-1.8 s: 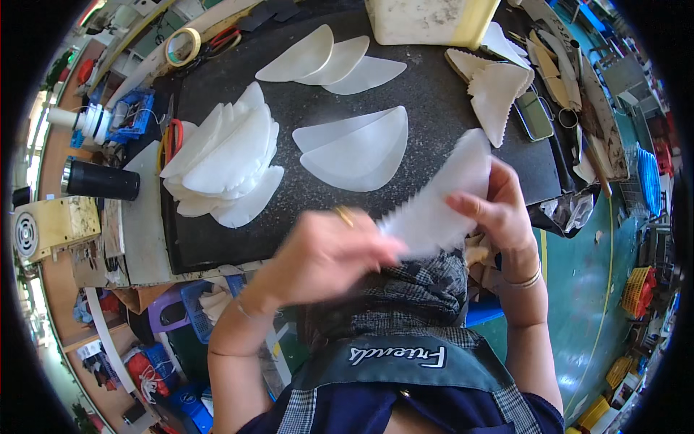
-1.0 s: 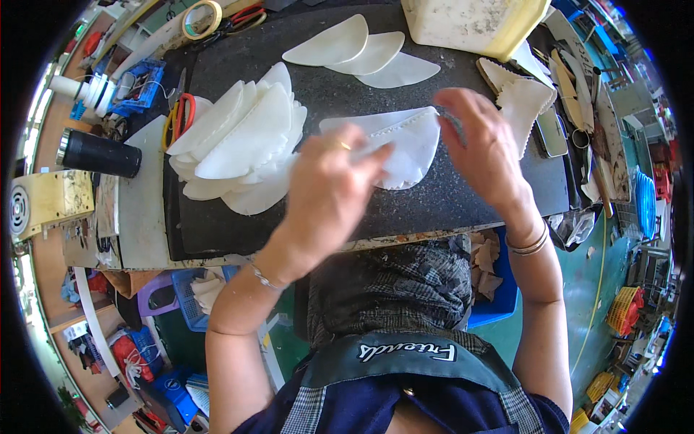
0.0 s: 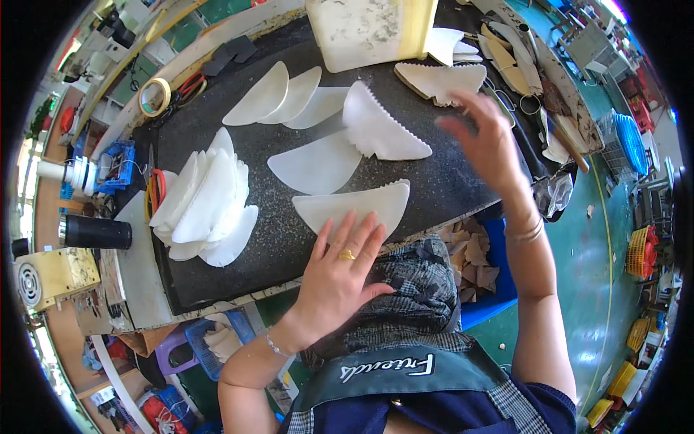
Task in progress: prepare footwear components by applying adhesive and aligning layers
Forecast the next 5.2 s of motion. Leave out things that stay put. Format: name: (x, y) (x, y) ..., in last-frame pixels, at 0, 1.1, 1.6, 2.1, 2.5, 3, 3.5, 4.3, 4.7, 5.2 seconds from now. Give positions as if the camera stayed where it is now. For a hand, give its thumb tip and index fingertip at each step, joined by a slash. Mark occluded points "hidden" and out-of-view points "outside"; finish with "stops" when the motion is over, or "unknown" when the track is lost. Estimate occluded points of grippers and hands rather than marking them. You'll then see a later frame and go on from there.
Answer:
translucent half-moon stiffener: (356, 208) (356, 208) (356, 208) (356, 208) (356, 208) (356, 208) (357, 213) (358, 222) (352, 216) (176, 198)
tan-backed serrated fabric piece: hidden (411, 109) (389, 117) (348, 245) (360, 235) (395, 274) (376, 219) (360, 219) (352, 214) (176, 198)
tan-backed serrated fabric piece: hidden hidden (368, 137) (375, 134) (375, 134) (375, 134) (375, 134) (375, 134) (375, 134) (413, 75)
left hand: (385, 290)/(384, 229) (394, 285)/(394, 226) (396, 281)/(397, 223) (383, 260)/(360, 206) (342, 242)/(304, 208) (408, 332)/(386, 299) (272, 219)/(303, 204) (322, 225)/(313, 211) (366, 266)/(383, 235) (323, 225)/(308, 180)
right hand: (453, 122)/(455, 94) (452, 136)/(440, 113) (440, 131)/(435, 129) (414, 222)/(399, 214) (412, 275)/(412, 280) (401, 307)/(411, 303) (466, 279)/(450, 274) (378, 225)/(401, 221) (421, 158)/(417, 131) (444, 114)/(438, 111)

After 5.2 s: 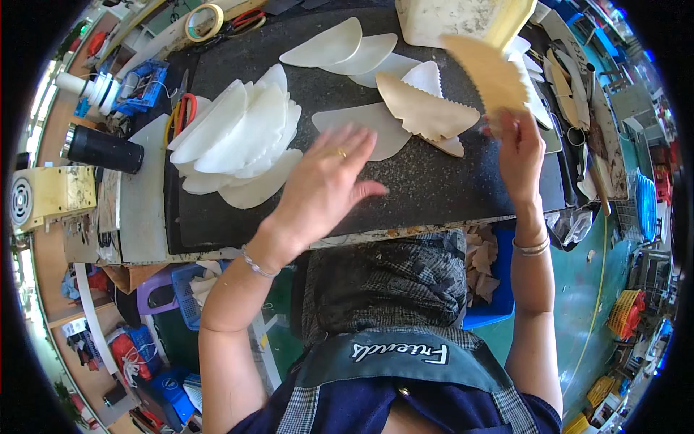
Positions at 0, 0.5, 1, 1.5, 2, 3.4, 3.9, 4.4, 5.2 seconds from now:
translucent half-moon stiffener: (367, 127) (387, 186) (387, 186) (387, 186) (387, 186) (387, 186) (350, 163) (385, 175) (383, 180)
tan-backed serrated fabric piece: (490, 74) (398, 128) (489, 246) (485, 229) (502, 201) (389, 191) (350, 163) hidden hidden
tan-backed serrated fabric piece: (425, 112) (425, 112) (425, 112) (425, 112) (425, 112) (425, 112) (480, 82) (460, 128) (471, 236)
left hand: (370, 189)/(369, 139) (417, 220)/(407, 169) (464, 336)/(483, 300) (457, 266)/(468, 242) (471, 258)/(459, 218) (346, 209)/(354, 187) (375, 216)/(375, 209) (423, 249)/(418, 184) (466, 308)/(457, 265)
right hand: (507, 119)/(501, 114) (463, 200)/(455, 206) (480, 309)/(497, 302) (471, 252)/(461, 251) (471, 264)/(479, 256) (442, 183)/(449, 174) (505, 120)/(505, 113) (499, 177)/(488, 182) (453, 285)/(473, 279)

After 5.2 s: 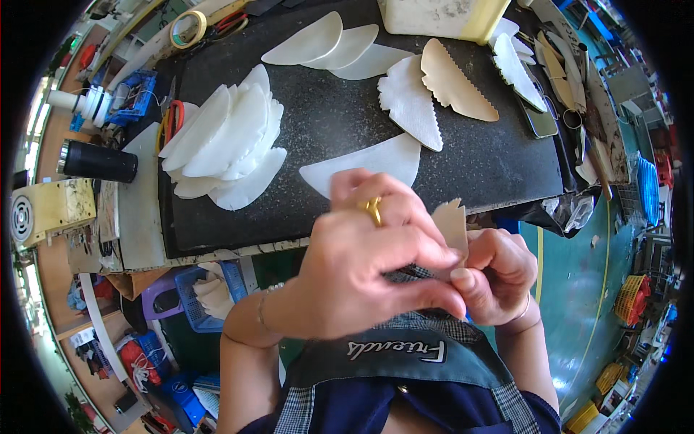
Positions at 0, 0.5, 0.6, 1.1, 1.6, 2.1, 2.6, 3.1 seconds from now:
translucent half-moon stiffener: (369, 164) (369, 164) (369, 164) (369, 164) (358, 181) hidden hidden hidden
tan-backed serrated fabric piece: (450, 230) (402, 174) (438, 222) (366, 177) (372, 176) hidden hidden hidden
tan-backed serrated fabric piece: (453, 85) (453, 85) (453, 85) (453, 85) (453, 85) (438, 68) (415, 104) (415, 104)
translucent half-moon stiffener: (307, 42) (307, 42) (307, 42) (307, 42) (307, 42) (307, 42) (317, 37) (359, 120)
left hand: (452, 306)/(438, 262) (311, 162)/(338, 152) (387, 266)/(398, 248) (329, 179)/(319, 176) (370, 227)/(386, 194) (293, 91)/(289, 67) (299, 56)/(296, 52) (337, 161)/(347, 148)
right hand: (437, 282)/(459, 275) (511, 256)/(478, 262) (507, 252)/(451, 237) (391, 176)/(415, 172) (460, 124)/(466, 92) (473, 106)/(472, 102) (515, 114)/(549, 95) (528, 130)/(551, 96)

